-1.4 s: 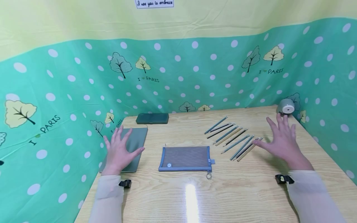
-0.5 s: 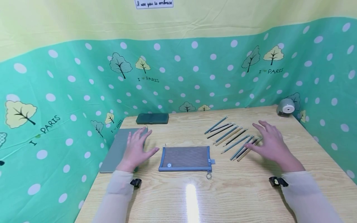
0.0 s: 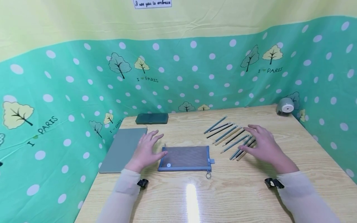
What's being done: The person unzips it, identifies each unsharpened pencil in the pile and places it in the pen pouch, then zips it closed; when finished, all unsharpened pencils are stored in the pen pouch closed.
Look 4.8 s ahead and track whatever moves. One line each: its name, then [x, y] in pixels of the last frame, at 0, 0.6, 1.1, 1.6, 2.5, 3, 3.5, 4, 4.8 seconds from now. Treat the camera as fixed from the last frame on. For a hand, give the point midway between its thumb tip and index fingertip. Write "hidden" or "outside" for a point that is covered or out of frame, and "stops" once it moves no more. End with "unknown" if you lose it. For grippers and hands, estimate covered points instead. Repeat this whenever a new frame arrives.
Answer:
blue mesh zipper pen pouch: [185, 159] [185, 159] [185, 159] [185, 158] [185, 154] [186, 154] [187, 153] stops
left hand: [162, 144] [170, 151] [176, 160] [178, 169] [176, 161] [175, 156] [176, 154] [177, 153] [181, 152]
right hand: [241, 137] [235, 142] [230, 145] [226, 148] [219, 152] [214, 153] [212, 155] [211, 154] [213, 152]

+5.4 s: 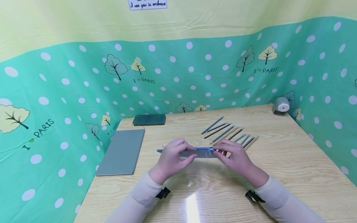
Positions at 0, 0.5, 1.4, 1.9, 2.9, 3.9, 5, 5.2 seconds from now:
blue mesh zipper pen pouch: [186, 152] [187, 152] [187, 152] [187, 154] [188, 153] [190, 150] [193, 146] [194, 145]
left hand: [194, 156] [205, 159] [202, 156] [199, 154] [192, 153] [179, 150] [162, 148] [159, 148]
right hand: [211, 153] [211, 153] [210, 156] [211, 155] [213, 154] [216, 151] [221, 147] [222, 146]

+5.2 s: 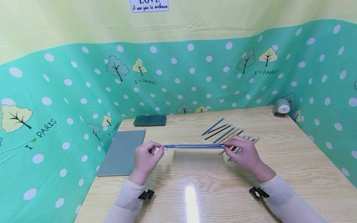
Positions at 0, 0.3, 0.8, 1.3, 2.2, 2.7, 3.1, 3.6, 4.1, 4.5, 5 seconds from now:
blue mesh zipper pen pouch: [195, 146] [195, 145] [195, 146] [191, 146] [187, 155] [187, 159] stops
left hand: [160, 149] [157, 148] [155, 148] [149, 150] [149, 159] [152, 171] [155, 176] [156, 179] [161, 170] [171, 167] [180, 168]
right hand: [223, 148] [224, 147] [224, 147] [220, 149] [213, 154] [212, 161] [211, 162] [211, 164] [214, 156] [221, 147] [227, 138]

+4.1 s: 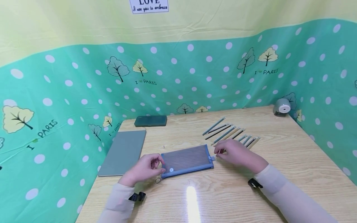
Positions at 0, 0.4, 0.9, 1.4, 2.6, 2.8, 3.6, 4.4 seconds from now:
blue mesh zipper pen pouch: [186, 161] [186, 161] [186, 161] [186, 161] [186, 160] [187, 160] [183, 157] [177, 153]
left hand: [162, 170] [171, 167] [180, 168] [184, 171] [182, 170] [182, 171] [178, 161] [172, 153]
right hand: [215, 156] [221, 147] [228, 138] [229, 135] [230, 134] [230, 134] [229, 132] [227, 130]

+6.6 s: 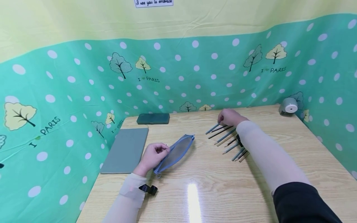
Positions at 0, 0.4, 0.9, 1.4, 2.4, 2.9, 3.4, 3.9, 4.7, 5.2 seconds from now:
blue mesh zipper pen pouch: [175, 154] [175, 154] [175, 153] [175, 154] [178, 155] [180, 156] [180, 157] [181, 157] [182, 160] [183, 161]
teal unsharpened pencil: [216, 126] [216, 125] [216, 121] [213, 120] [204, 134] [197, 144] [191, 156] [189, 159] [186, 163] [184, 164]
left hand: [167, 151] [167, 152] [168, 151] [168, 151] [170, 152] [173, 154] [175, 153] [176, 152] [178, 155] [179, 156]
right hand: [218, 123] [220, 124] [220, 120] [218, 119] [208, 133] [202, 141] [195, 150] [191, 153] [191, 155] [191, 157]

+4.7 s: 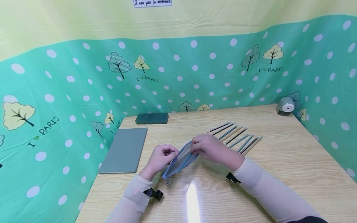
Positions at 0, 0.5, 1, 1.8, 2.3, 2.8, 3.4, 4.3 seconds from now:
teal unsharpened pencil: [185, 162] [183, 163] [181, 159] [180, 154] stops
right hand: [190, 155] [190, 156] [191, 154] [194, 147] [206, 133] [216, 124] [222, 126] [220, 130]

